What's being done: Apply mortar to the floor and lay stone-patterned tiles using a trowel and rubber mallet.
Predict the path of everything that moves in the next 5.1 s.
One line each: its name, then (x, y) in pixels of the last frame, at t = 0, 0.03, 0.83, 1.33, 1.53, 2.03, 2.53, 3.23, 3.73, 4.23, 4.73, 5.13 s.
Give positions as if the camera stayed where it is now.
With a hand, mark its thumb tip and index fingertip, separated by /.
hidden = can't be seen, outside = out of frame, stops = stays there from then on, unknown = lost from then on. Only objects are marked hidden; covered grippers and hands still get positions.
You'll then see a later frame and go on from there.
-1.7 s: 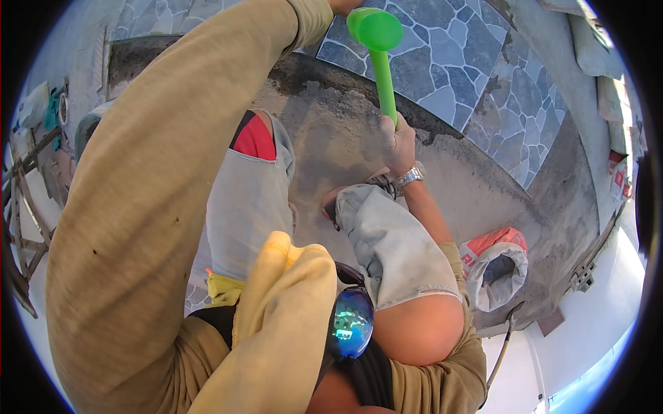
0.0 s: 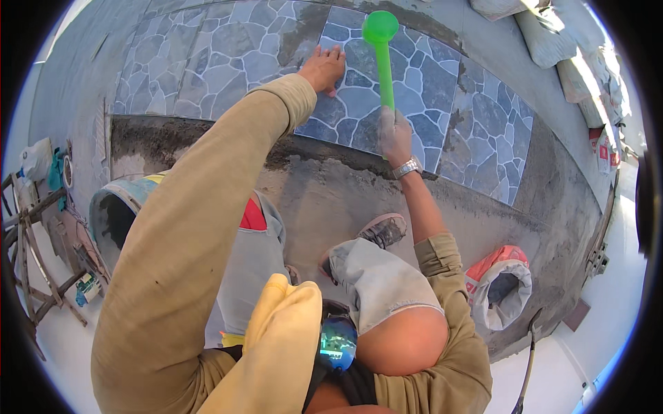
green rubber mallet: (383, 56) (382, 47) (381, 38) (389, 57) (383, 41) (389, 48) (414, 61) (386, 112) (373, 123) (400, 135) (426, 76) (435, 78)
left hand: (328, 92)/(343, 50) (327, 92)/(342, 50) (327, 91)/(344, 50) (329, 90)/(359, 53) (326, 91)/(357, 56) (327, 92)/(359, 55) (321, 94)/(352, 55) (328, 82)/(337, 56) (310, 76)/(335, 56) (317, 85)/(351, 51) (312, 88)/(346, 52) (317, 86)/(354, 52)
right hand: (387, 105)/(382, 118) (385, 101)/(380, 115) (385, 80)/(380, 95) (394, 90)/(390, 102) (383, 86)/(380, 99) (384, 89)/(381, 103) (400, 101)/(392, 112) (387, 159)/(382, 174) (370, 166)/(368, 179) (388, 173)/(383, 189) (413, 128)/(409, 137) (424, 112)/(418, 123)

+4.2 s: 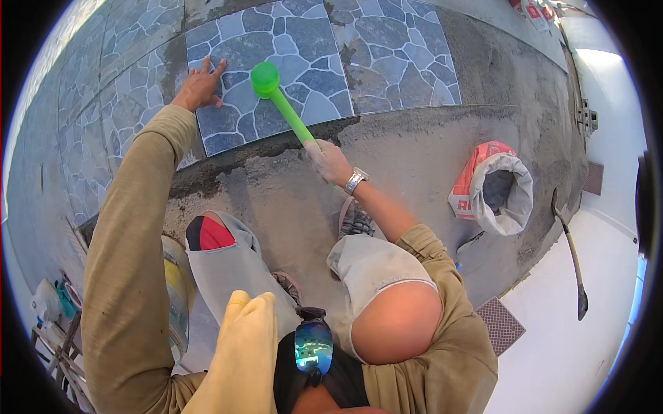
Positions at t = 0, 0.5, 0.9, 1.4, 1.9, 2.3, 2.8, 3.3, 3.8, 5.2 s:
green rubber mallet: (282, 101) (272, 37) (288, 31) (385, 30) (407, 35) (407, 55) stops
blue-handled trowel: (461, 248) (461, 248) (461, 248) (461, 248) (461, 248) (461, 248) (457, 255) (441, 217) (442, 164) (495, 88)
left hand: (211, 103)/(223, 57) (208, 109)/(218, 61) (210, 105)/(225, 56) (209, 107)/(212, 75) (168, 90)/(168, 79) (128, 97)/(126, 90) (152, 77)/(153, 69) (188, 83)/(189, 75) (234, 91)/(234, 75) (220, 115)/(220, 82)
right hand: (305, 141)/(313, 158) (302, 87)/(309, 97) (309, 67)/(313, 80) (386, 64)/(395, 70) (397, 59)/(407, 66) (452, 186)/(455, 188) (448, 270)/(457, 273) (415, 291)/(421, 289) (431, 175)/(431, 174) (490, 83)/(489, 85)

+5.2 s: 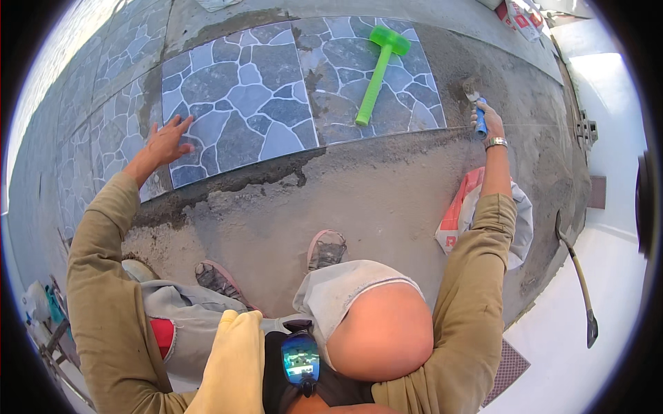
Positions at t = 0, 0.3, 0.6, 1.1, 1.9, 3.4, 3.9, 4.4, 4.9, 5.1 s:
blue-handled trowel: (479, 102) (431, 40) (316, 21) (300, 23) (314, 34) (273, 48) (307, 31) (287, 16) (243, 64) (267, 44)
right hand: (476, 101)/(475, 103) (437, 48)/(436, 54) (329, 32)/(334, 30) (322, 33)/(318, 22) (333, 43)/(336, 41) (300, 54)/(290, 38) (321, 32)/(329, 36) (305, 17)/(299, 11) (269, 63)/(262, 50) (289, 50)/(287, 39)

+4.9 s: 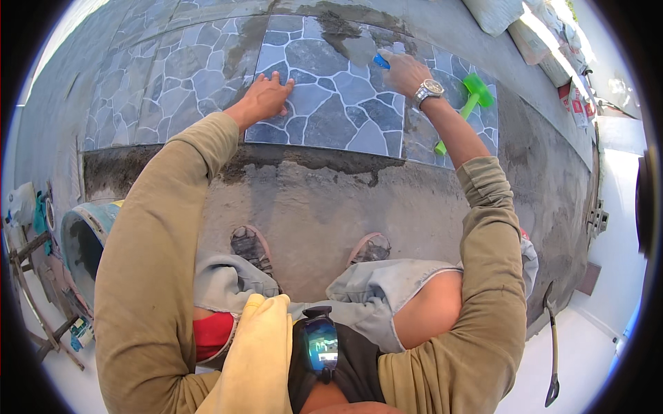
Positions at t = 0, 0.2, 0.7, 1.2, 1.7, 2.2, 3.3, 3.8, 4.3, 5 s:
blue-handled trowel: (375, 57) (396, 49) (402, 41) (417, 51) (430, 66) (403, 60) (405, 56) (427, 45) (370, 28) (369, 36)
right hand: (390, 66)/(384, 51) (407, 62)/(405, 51) (407, 49)/(411, 46) (425, 57)/(433, 58) (438, 79)/(438, 64) (406, 66)/(411, 70) (404, 50)/(402, 59) (432, 54)/(436, 43) (378, 36)/(380, 34) (381, 44)/(376, 31)

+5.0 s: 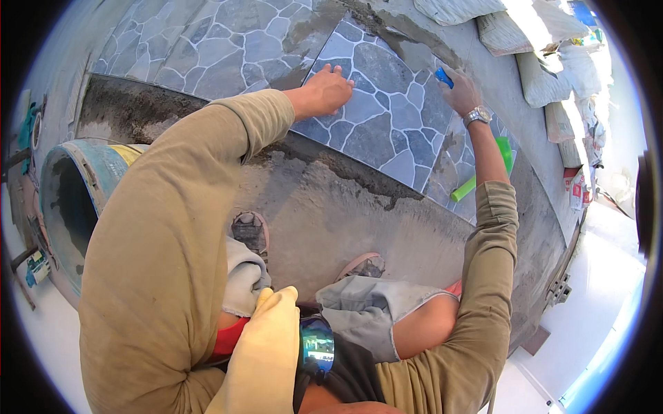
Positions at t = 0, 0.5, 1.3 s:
blue-handled trowel: (434, 69) (449, 61) (433, 55)
right hand: (442, 83)/(441, 67) (454, 67)/(462, 74) (436, 66)/(441, 65)

